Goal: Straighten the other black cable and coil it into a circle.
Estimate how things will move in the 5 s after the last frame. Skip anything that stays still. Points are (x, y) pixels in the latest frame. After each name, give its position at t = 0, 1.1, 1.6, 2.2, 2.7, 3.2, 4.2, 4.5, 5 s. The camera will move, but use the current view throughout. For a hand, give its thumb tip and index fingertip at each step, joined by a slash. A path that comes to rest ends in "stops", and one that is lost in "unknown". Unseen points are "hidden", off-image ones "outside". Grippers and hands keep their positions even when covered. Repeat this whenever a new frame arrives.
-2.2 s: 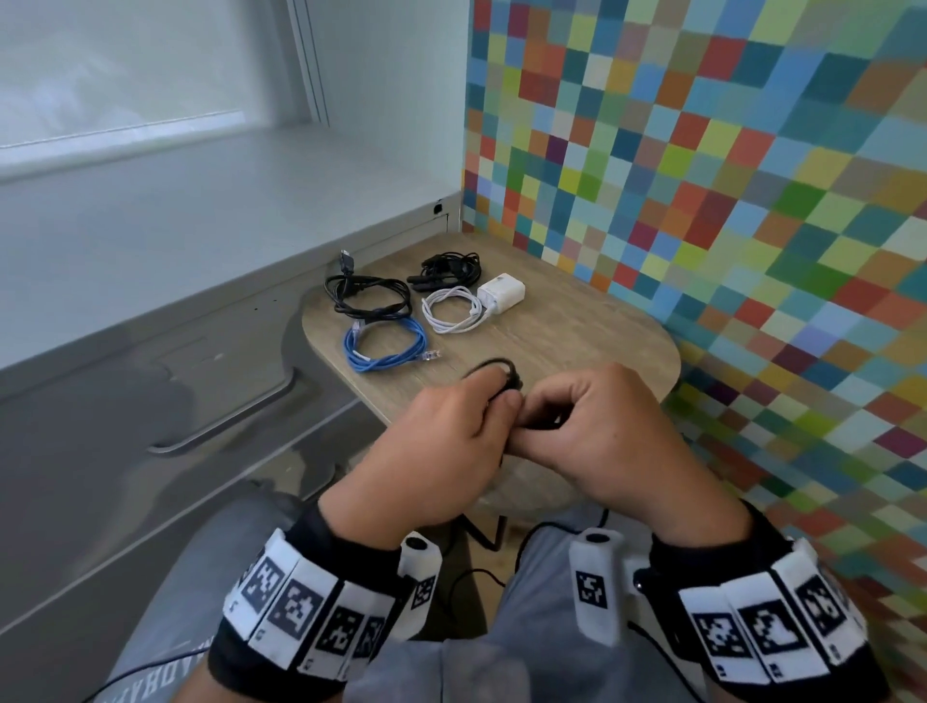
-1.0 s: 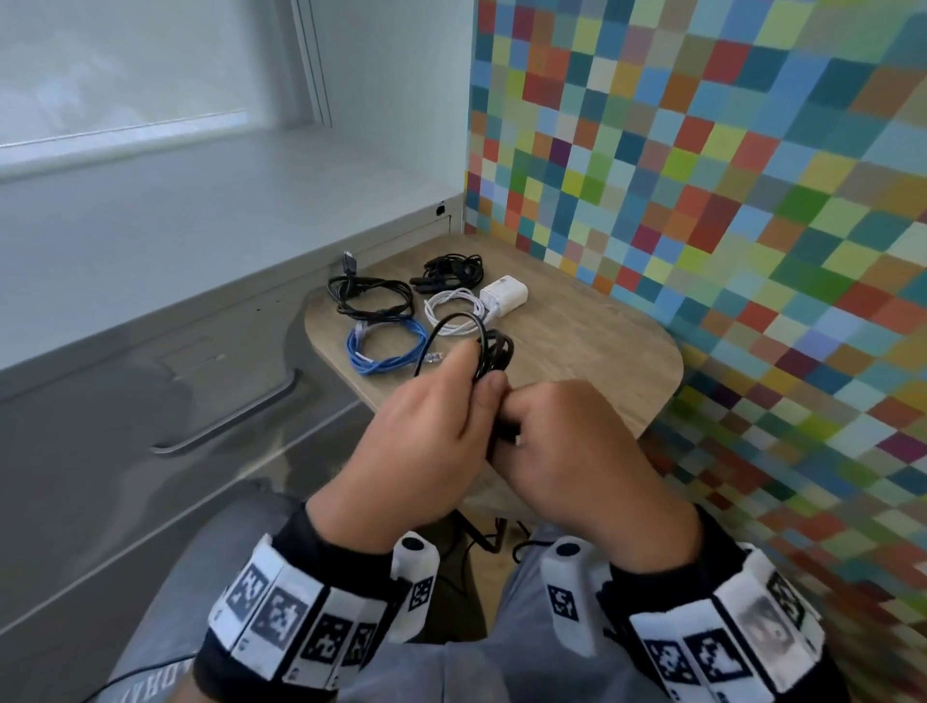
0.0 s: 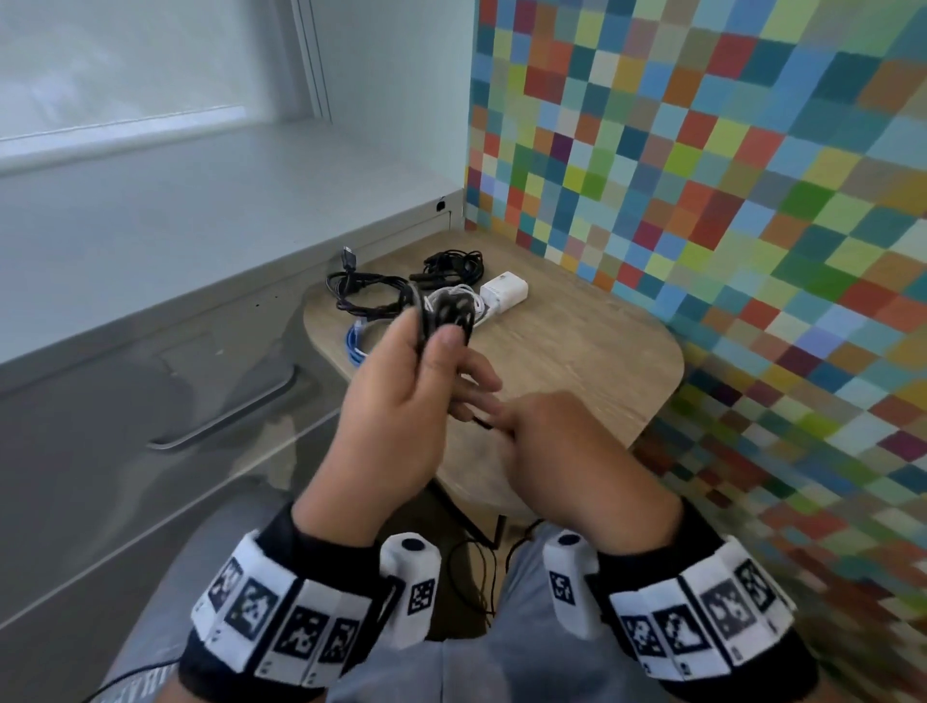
long thick black cable: (442, 319) (409, 330) (462, 341) (468, 420) (405, 297) (493, 369) (411, 322) (445, 328) (491, 433)
left hand: (448, 328)/(464, 353) (351, 291)/(382, 322) (495, 374)/(485, 397) (450, 366)/(458, 419) (413, 310)/(432, 346) (490, 362)/(477, 408) (362, 291)/(396, 324) (476, 350)/(478, 372) (504, 384)/(497, 442)
right hand: (498, 427)/(483, 445) (582, 360)/(580, 386) (477, 423)/(489, 447) (580, 365)/(575, 356) (515, 400)/(509, 411) (473, 438)/(470, 443) (546, 383)/(539, 381) (481, 447)/(483, 478) (513, 419)/(525, 403)

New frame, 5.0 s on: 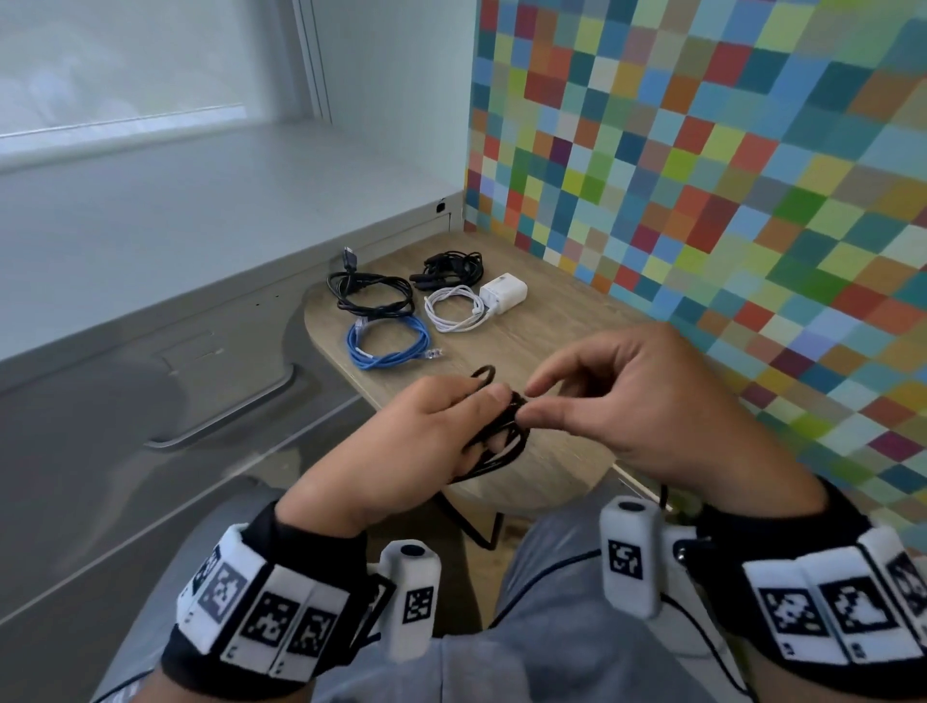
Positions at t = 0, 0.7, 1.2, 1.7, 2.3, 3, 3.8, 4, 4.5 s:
long thick black cable: (492, 431) (495, 423) (429, 361) (463, 384) (458, 377) (405, 370) (402, 343) (417, 348) (440, 346)
left hand: (505, 382)/(498, 440) (446, 334)/(460, 421) (358, 291)/(384, 352) (408, 309)/(427, 372) (406, 312)/(418, 377) (346, 299)/(359, 354) (407, 309)/(406, 326) (390, 300)/(389, 336) (396, 300)/(388, 347)
right hand: (514, 416)/(526, 401) (497, 359)/(487, 354) (454, 390)/(444, 376) (455, 376)/(441, 379) (464, 385)/(504, 342) (507, 372)/(499, 337) (610, 341)/(581, 324) (594, 319)/(583, 308) (499, 342)/(456, 349)

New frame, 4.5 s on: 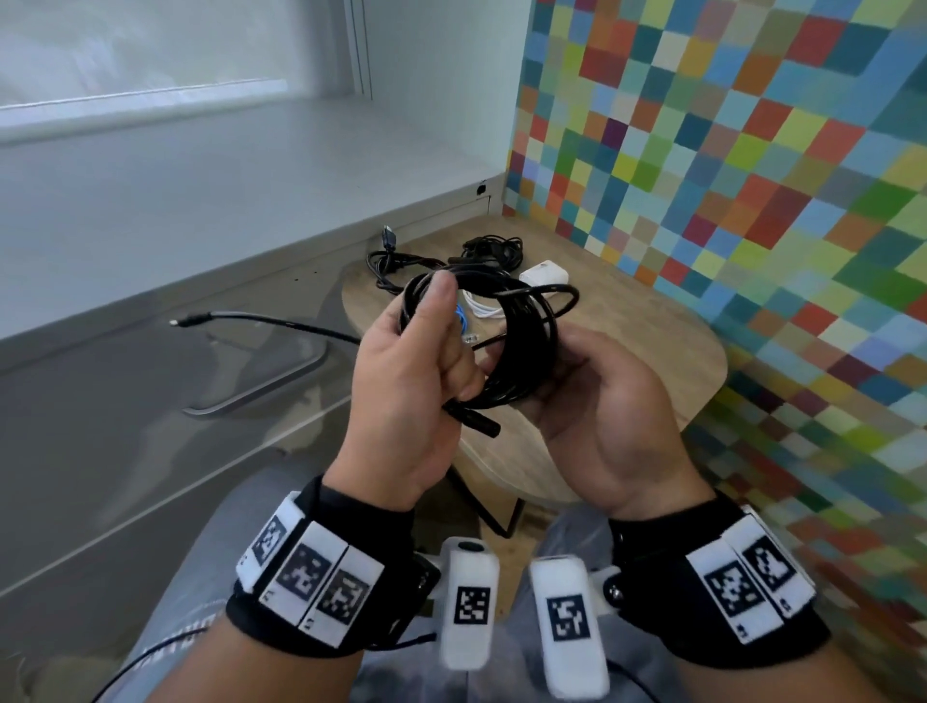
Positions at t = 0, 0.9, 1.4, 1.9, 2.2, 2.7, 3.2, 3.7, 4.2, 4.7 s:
long thick black cable: (490, 330) (488, 349) (474, 335) (471, 332) (435, 318) (440, 308) (432, 311) (452, 310) (472, 311) (508, 301)
left hand: (449, 280)/(439, 328) (475, 294)/(475, 318) (460, 287)/(462, 311) (448, 283)/(452, 311) (380, 265)/(402, 305) (412, 275)/(385, 352) (401, 278)/(371, 342) (409, 275)/(395, 336) (393, 264)/(411, 340) (482, 295)/(486, 343)
right hand: (550, 330)/(504, 335) (489, 359)/(481, 344) (527, 375)/(528, 365) (598, 374)/(574, 378) (623, 380)/(614, 381) (507, 398)/(477, 337) (470, 410)/(477, 352) (542, 369)/(532, 363) (524, 359)/(528, 340) (579, 338)/(591, 326)

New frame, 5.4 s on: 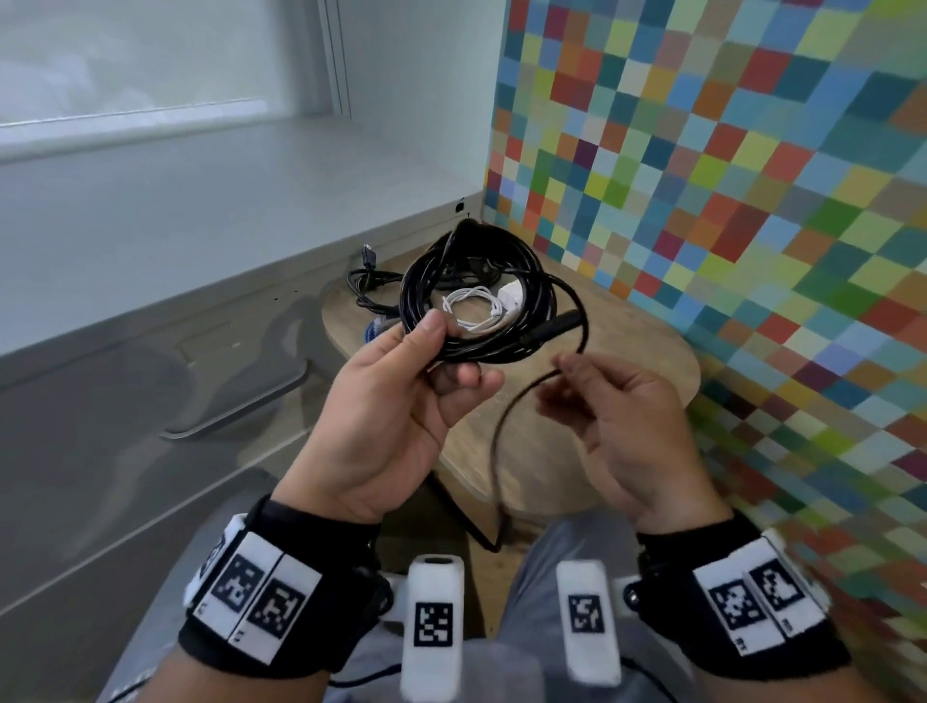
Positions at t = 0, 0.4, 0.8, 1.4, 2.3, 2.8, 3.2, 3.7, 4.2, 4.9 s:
long thick black cable: (479, 293) (492, 298) (498, 317) (497, 326) (502, 321) (515, 371) (479, 407) (450, 366) (480, 362) (486, 355)
left hand: (438, 319)/(469, 330) (468, 335)/(499, 337) (471, 343)/(494, 349) (467, 342)/(492, 350) (473, 343)/(487, 338) (493, 388)/(510, 359) (441, 323)/(494, 397) (424, 325)/(417, 353) (420, 314)/(449, 349) (450, 327)/(453, 338)
right hand: (568, 364)/(552, 363) (517, 374)/(487, 334) (514, 351)/(495, 341) (482, 383)/(496, 330) (551, 376)/(525, 332) (591, 385)/(547, 362) (541, 385)/(505, 355) (614, 366)/(585, 359) (542, 341)/(513, 342) (509, 362)/(493, 366)

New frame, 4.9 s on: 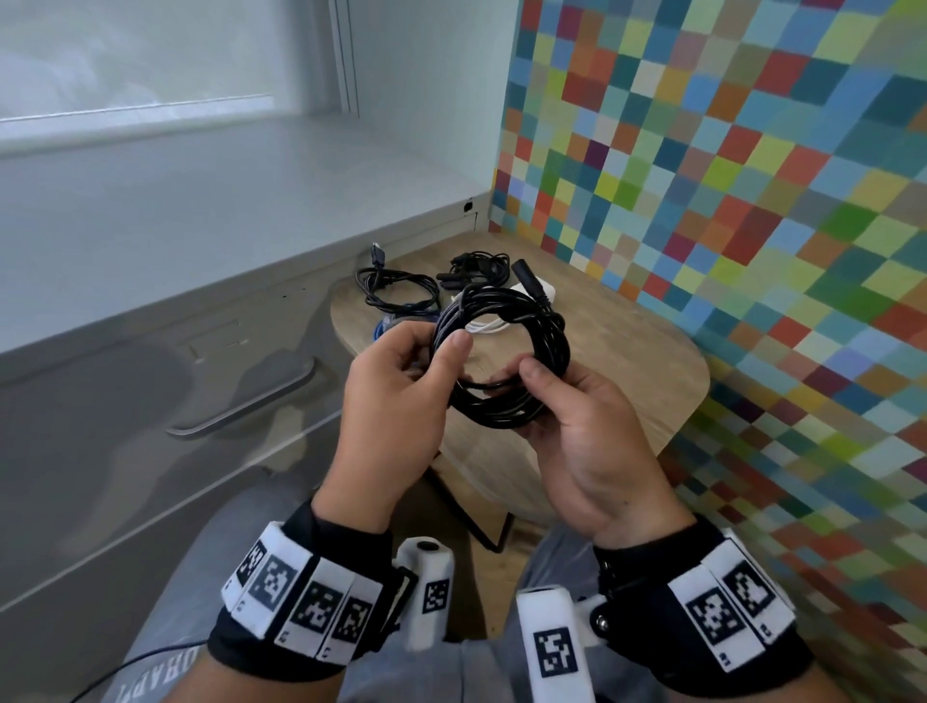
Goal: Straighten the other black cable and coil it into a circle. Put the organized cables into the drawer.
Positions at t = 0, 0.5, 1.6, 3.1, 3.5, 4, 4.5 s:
long thick black cable: (500, 355) (506, 364) (487, 344) (499, 377) stops
left hand: (465, 327)/(466, 338) (469, 337)/(467, 353) (450, 343)/(463, 334) (482, 405)/(475, 365) (472, 398)/(459, 394) (361, 424)/(363, 433) unknown
right hand: (522, 363)/(507, 366) (530, 357)/(508, 351) (522, 395)/(523, 341) (546, 396)/(554, 361) (547, 393)/(549, 369) (550, 408)/(546, 392) unknown

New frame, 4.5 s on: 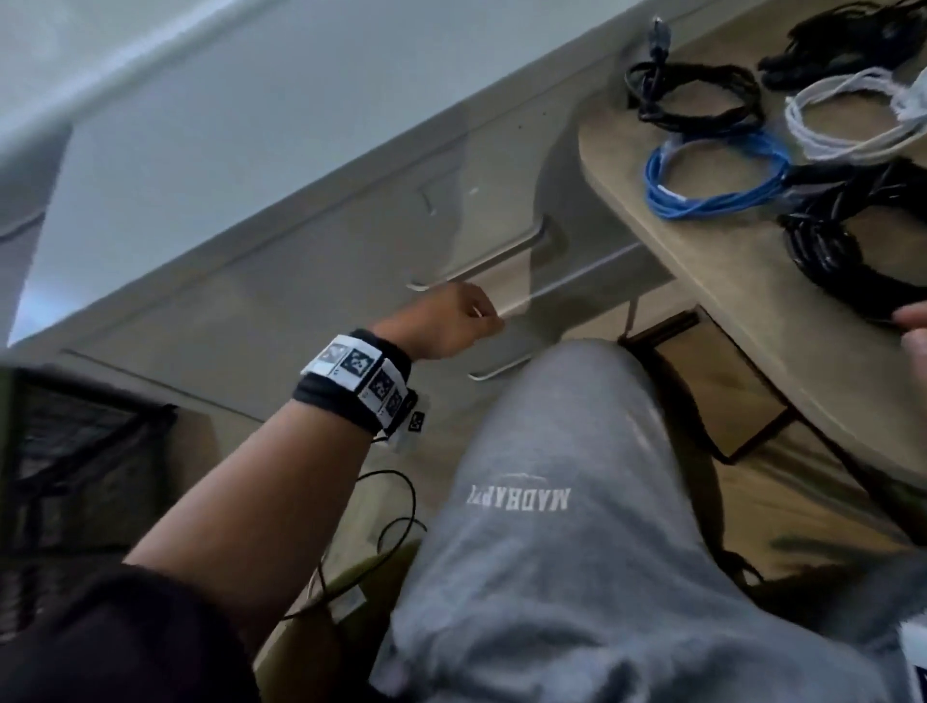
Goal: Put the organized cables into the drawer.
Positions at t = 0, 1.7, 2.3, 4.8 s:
grey metal drawer: (500, 355) hidden hidden (534, 398)

